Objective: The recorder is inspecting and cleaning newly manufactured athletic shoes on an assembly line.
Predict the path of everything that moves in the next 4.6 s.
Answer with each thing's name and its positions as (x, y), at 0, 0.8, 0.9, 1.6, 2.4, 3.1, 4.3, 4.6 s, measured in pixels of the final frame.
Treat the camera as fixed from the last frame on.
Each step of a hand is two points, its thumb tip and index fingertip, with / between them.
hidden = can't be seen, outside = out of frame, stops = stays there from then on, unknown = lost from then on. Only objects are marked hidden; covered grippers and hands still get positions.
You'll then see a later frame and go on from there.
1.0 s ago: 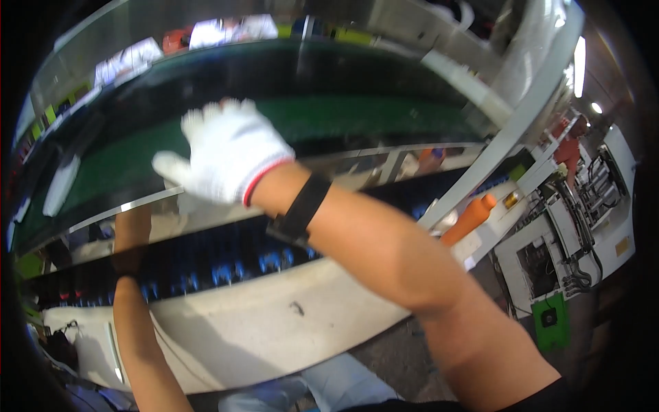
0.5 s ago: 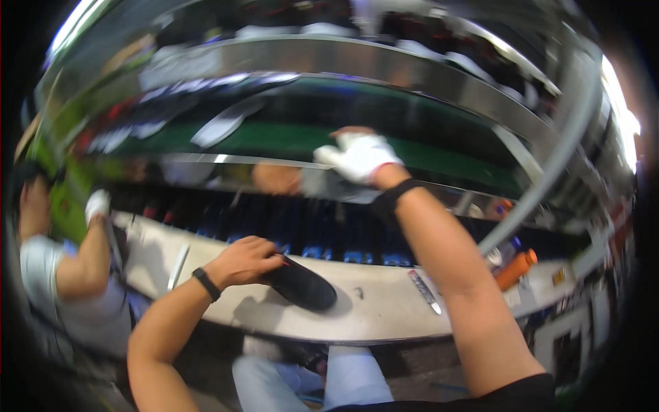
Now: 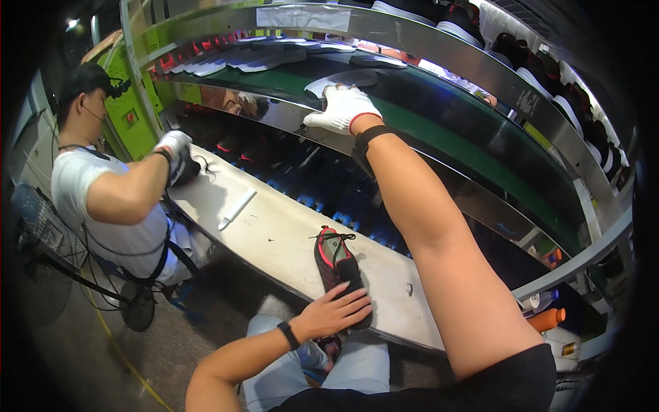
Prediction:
black shoe upper with red trim: (341, 274) (393, 313) (394, 316) (386, 315) (340, 308) (405, 323) (373, 289) (371, 279)
white and dark shoe sole: (340, 82) (440, 350) (420, 357) (393, 336) (347, 336) (405, 348) (402, 292) (412, 280)
left hand: (350, 323)/(370, 308) (377, 335)/(377, 308) (378, 337)/(372, 318) (382, 345)/(356, 329) (338, 350)/(315, 300) (389, 348)/(386, 339) (371, 314)/(374, 267) (370, 298)/(363, 246)
right hand: (310, 124)/(331, 96) (459, 352)/(450, 330) (435, 360)/(428, 341) (376, 343)/(398, 338) (361, 336)/(372, 327) (402, 367)/(434, 328) (377, 310)/(397, 248) (441, 270)/(430, 238)

